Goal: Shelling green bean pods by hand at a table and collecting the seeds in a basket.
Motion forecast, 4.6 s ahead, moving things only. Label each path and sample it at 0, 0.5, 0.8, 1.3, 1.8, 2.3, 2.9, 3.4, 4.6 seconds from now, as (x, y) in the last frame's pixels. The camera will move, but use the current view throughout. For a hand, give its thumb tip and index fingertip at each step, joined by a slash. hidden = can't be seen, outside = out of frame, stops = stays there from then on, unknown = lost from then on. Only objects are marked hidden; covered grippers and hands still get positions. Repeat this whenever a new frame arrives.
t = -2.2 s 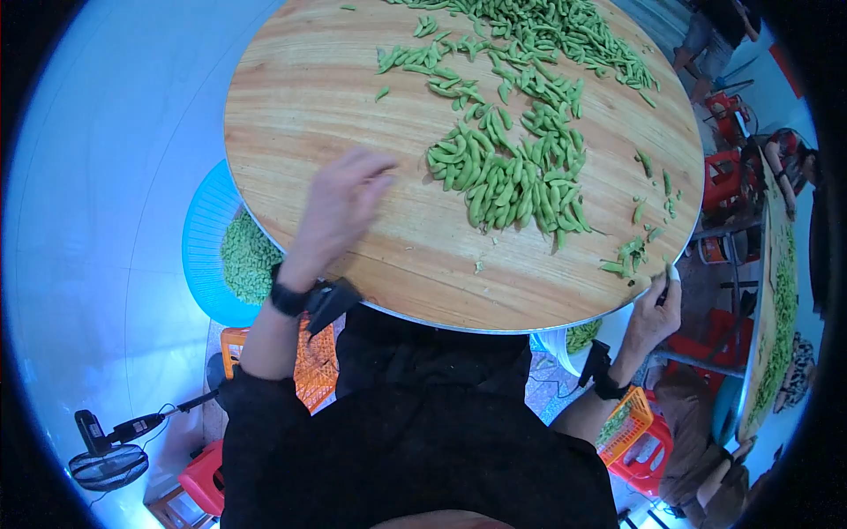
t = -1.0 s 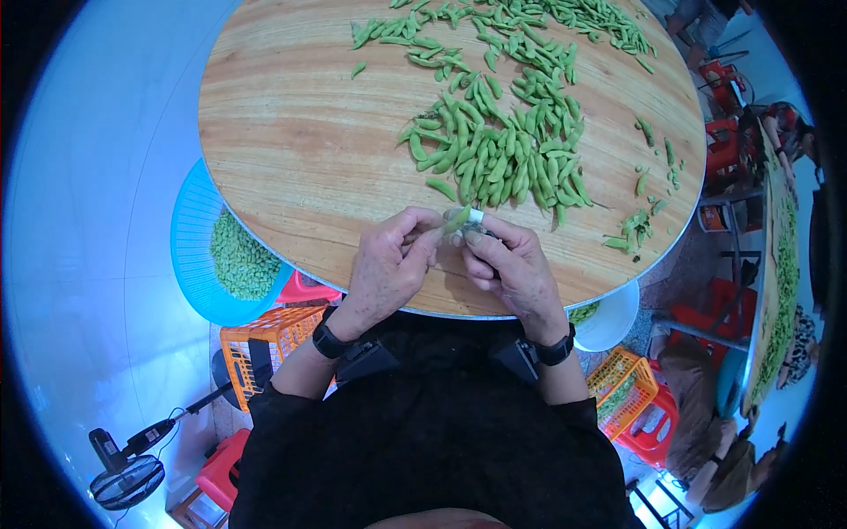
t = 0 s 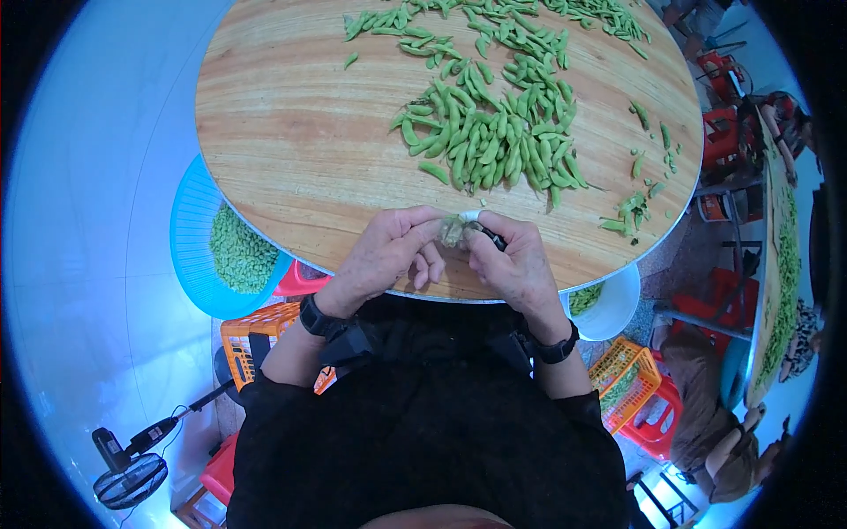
green bean pod: (451, 233) (453, 243) (456, 248) (466, 241) (477, 234) (611, 236) hidden hidden hidden
green bean pod: (434, 172) (434, 172) (434, 172) (434, 172) (434, 172) (434, 172) (434, 172) hidden (460, 225)
handful of shelled green beans: hidden hidden hidden hidden (445, 260) (442, 236) hidden hidden hidden
left hand: (439, 226)/(455, 231) (441, 225)/(455, 238) (452, 236)/(453, 246) (451, 233)/(471, 227) (443, 211)/(478, 240) (392, 184)/(463, 204) (232, 206)/(239, 198) (422, 173)/(429, 157) (454, 235)/(454, 214)
right hand: (469, 236)/(464, 237) (466, 221)/(461, 209) (463, 222)/(457, 209) (459, 234)/(462, 211) (490, 206)/(487, 193) (632, 226)/(633, 211) (667, 241)/(670, 226) (523, 221)/(517, 199) (473, 237)/(455, 230)

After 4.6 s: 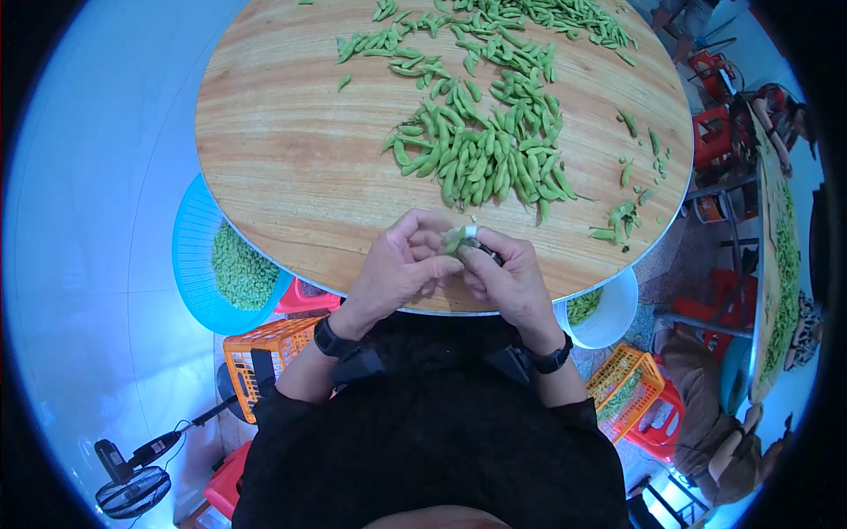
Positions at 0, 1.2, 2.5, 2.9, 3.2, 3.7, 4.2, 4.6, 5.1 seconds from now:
green bean pod: hidden hidden (415, 199) (455, 220) (458, 219) (464, 240) (462, 235) (453, 222) (467, 221)
handful of shelled green beans: hidden hidden hidden (416, 226) (411, 229) (435, 250) hidden hidden hidden
left hand: (447, 251)/(446, 231) (452, 243)/(466, 244) (407, 192)/(402, 192) (450, 234)/(444, 221) (452, 238)/(442, 226) (467, 251)/(463, 235) (455, 232)/(473, 229) (449, 228)/(470, 223) (458, 218)/(471, 211)
right hand: (465, 252)/(448, 245) (462, 235)/(460, 217) (485, 224)/(473, 208) (471, 230)/(457, 238) (471, 239)/(454, 240) (474, 256)/(462, 250) (471, 252)/(470, 236) (456, 252)/(465, 224) (477, 239)/(480, 215)

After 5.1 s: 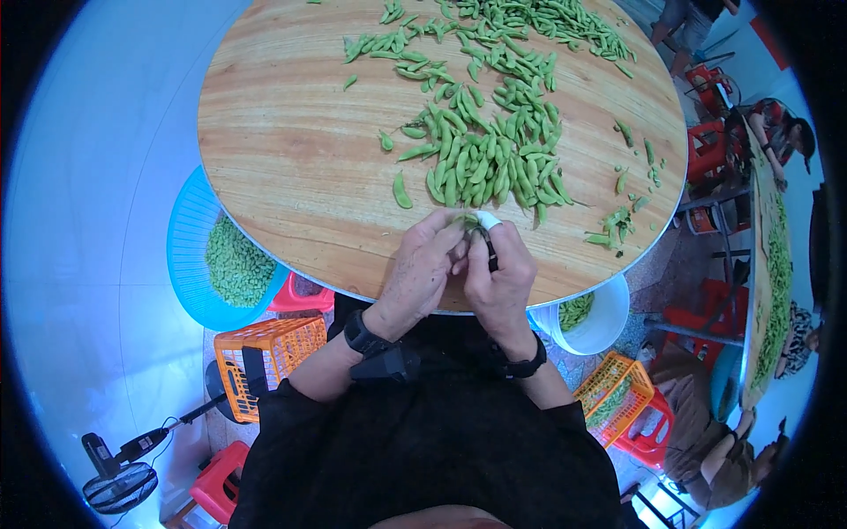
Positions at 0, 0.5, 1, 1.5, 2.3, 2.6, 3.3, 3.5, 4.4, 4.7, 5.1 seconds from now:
green bean pod: (467, 221) (465, 221) (598, 230) hidden hidden hidden hidden hidden hidden hidden hidden
green bean pod: (401, 190) (401, 190) (401, 190) (402, 189) (461, 229) (472, 237) (462, 232) (460, 230) (620, 240) hidden hidden
short green bean pod: (386, 142) (386, 142) (386, 142) (386, 142) (386, 142) (386, 142) (386, 142) (386, 142) (386, 142) (388, 145) (440, 215)
left hand: (458, 218)/(471, 211) (454, 223)/(471, 217) (409, 202)/(422, 206) (397, 196)/(394, 182) (452, 241)/(443, 243) (456, 243)/(452, 251) (452, 235)/(470, 225) (449, 231)/(469, 215) (337, 160)/(344, 144) (383, 152)/(389, 141) (429, 219)/(433, 225)
right hand: (476, 238)/(480, 215) (478, 237)/(471, 228) (600, 242)/(595, 227) (641, 271)/(647, 253) (472, 246)/(456, 243) (485, 242)/(466, 233) (472, 247)/(464, 241) (473, 241)/(465, 233) (639, 248)/(647, 228) (558, 243)/(557, 216) (457, 230)/(441, 213)

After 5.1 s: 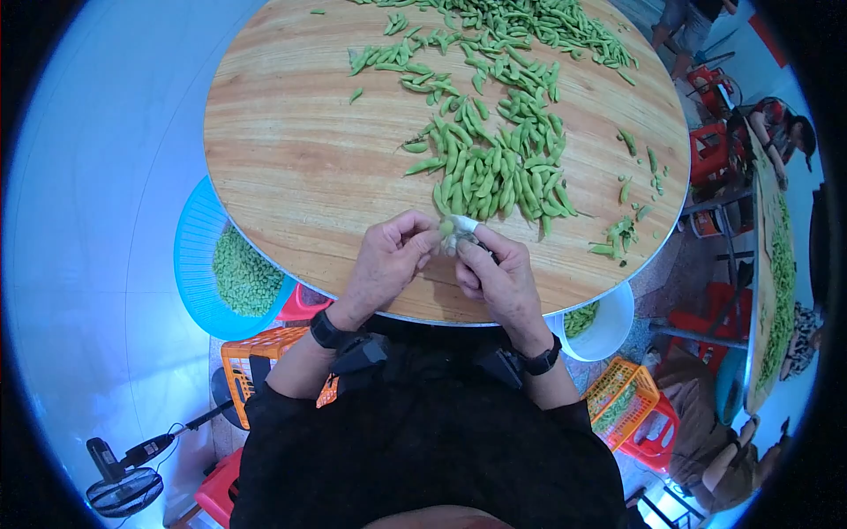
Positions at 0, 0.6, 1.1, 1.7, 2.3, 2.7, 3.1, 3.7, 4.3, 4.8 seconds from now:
short green bean pod: (446, 230) (449, 250) (448, 254) (452, 249) (448, 241) (453, 241) (457, 238) (457, 245) hidden hidden
green bean pod: (425, 165) (425, 165) (425, 165) (425, 165) (425, 165) (425, 165) (425, 165) (425, 165) (430, 165) (457, 221)
left hand: (435, 234)/(439, 240) (437, 252)/(440, 260) (445, 251)/(447, 255) (439, 238)/(455, 250) (438, 237)/(452, 232) (444, 242)/(446, 228) (442, 236)/(449, 229) (446, 251)/(458, 238) (416, 175)/(411, 161) (442, 230)/(446, 233)
right hand: (463, 244)/(446, 227) (463, 255)/(445, 240) (463, 262)/(454, 243) (453, 257)/(461, 227) (456, 248)/(461, 221) (464, 241)/(464, 216) (462, 250)/(469, 217) (464, 253)/(463, 222) (660, 297)/(671, 289) (485, 242)/(471, 232)

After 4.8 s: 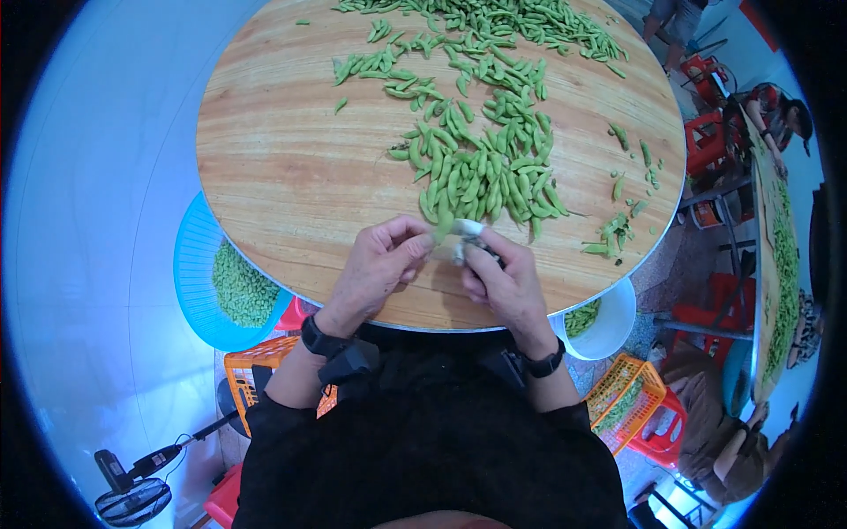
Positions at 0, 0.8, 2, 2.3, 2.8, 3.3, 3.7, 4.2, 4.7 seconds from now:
green bean pod: (442, 229) (454, 246) (443, 226) (452, 234) hidden hidden hidden hidden hidden
green bean pod: hidden hidden hidden hidden (432, 214) (453, 223) (455, 243) (446, 256) (623, 256)
left hand: (429, 238)/(433, 240) (449, 256)/(450, 256) (436, 234)/(457, 217) (438, 237)/(455, 223) (433, 197)/(423, 189) (444, 230)/(446, 229) (442, 237)/(444, 242) (441, 260)/(445, 255) (390, 226)/(413, 203)
right hand: (473, 248)/(458, 238) (464, 258)/(451, 245) (453, 253)/(453, 229) (471, 246)/(468, 226) (656, 293)/(665, 282) (487, 244)/(474, 224) (473, 242)/(456, 233) (461, 262)/(454, 248) (622, 267)/(624, 250)

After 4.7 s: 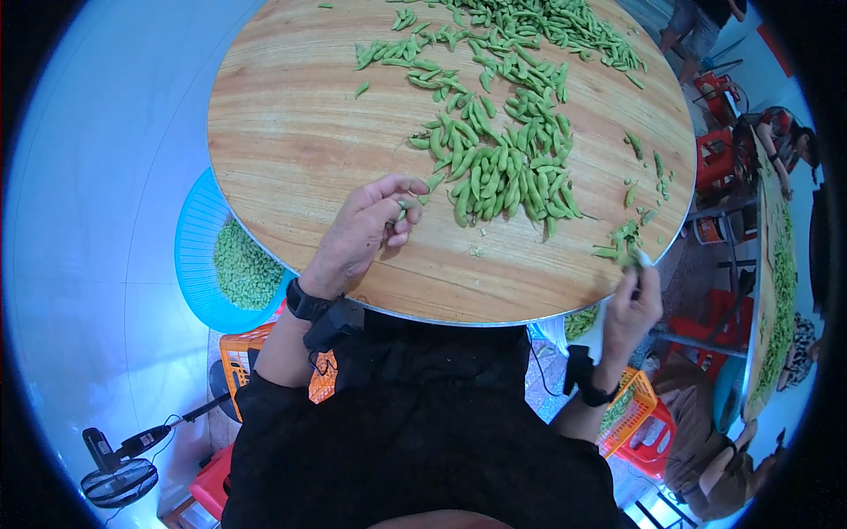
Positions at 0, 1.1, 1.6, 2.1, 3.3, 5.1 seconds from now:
green bean pod: (434, 181) (436, 183) (463, 235) (470, 248) (587, 226) hidden
handful of shelled green beans: (402, 209) hidden hidden (425, 283) hidden hidden
left hand: (406, 213)/(430, 192) (427, 194)/(417, 182) (446, 240)/(453, 246) (452, 249)/(461, 260) (446, 222)/(455, 222) (448, 253)/(447, 270)
right hand: (629, 271)/(632, 254) (673, 297)/(682, 284) (485, 242)/(463, 231) (486, 248)/(465, 241) (592, 246)/(590, 226) (488, 251)/(473, 240)

